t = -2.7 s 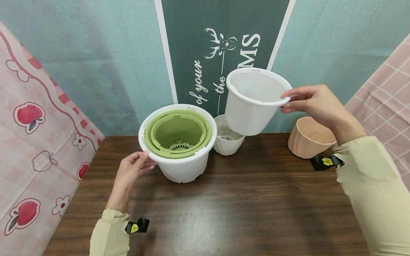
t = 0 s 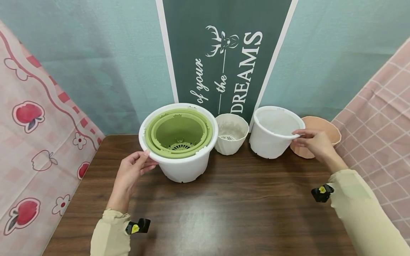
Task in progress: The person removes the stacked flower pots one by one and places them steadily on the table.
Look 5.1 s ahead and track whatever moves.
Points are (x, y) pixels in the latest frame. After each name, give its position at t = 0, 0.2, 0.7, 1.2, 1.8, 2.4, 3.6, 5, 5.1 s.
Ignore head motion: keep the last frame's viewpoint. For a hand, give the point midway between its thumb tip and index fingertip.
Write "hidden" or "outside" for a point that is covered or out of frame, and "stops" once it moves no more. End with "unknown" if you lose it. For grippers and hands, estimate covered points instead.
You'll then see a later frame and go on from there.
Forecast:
right hand: (300, 137) (299, 138) (298, 141) (296, 141) (295, 140) (295, 139) (295, 137) (280, 139) (279, 138)

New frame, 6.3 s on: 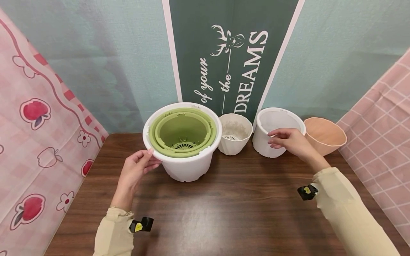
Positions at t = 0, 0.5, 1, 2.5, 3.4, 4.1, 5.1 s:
right hand: (275, 138) (267, 136) (259, 133) (236, 131) (222, 131) (215, 132) (210, 136)

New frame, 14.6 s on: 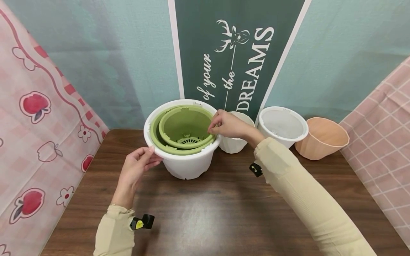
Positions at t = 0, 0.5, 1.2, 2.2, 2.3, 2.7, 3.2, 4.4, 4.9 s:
right hand: (213, 133) (214, 131) (214, 132) (215, 130) (215, 130) (215, 129) (216, 130) (220, 127) (219, 126)

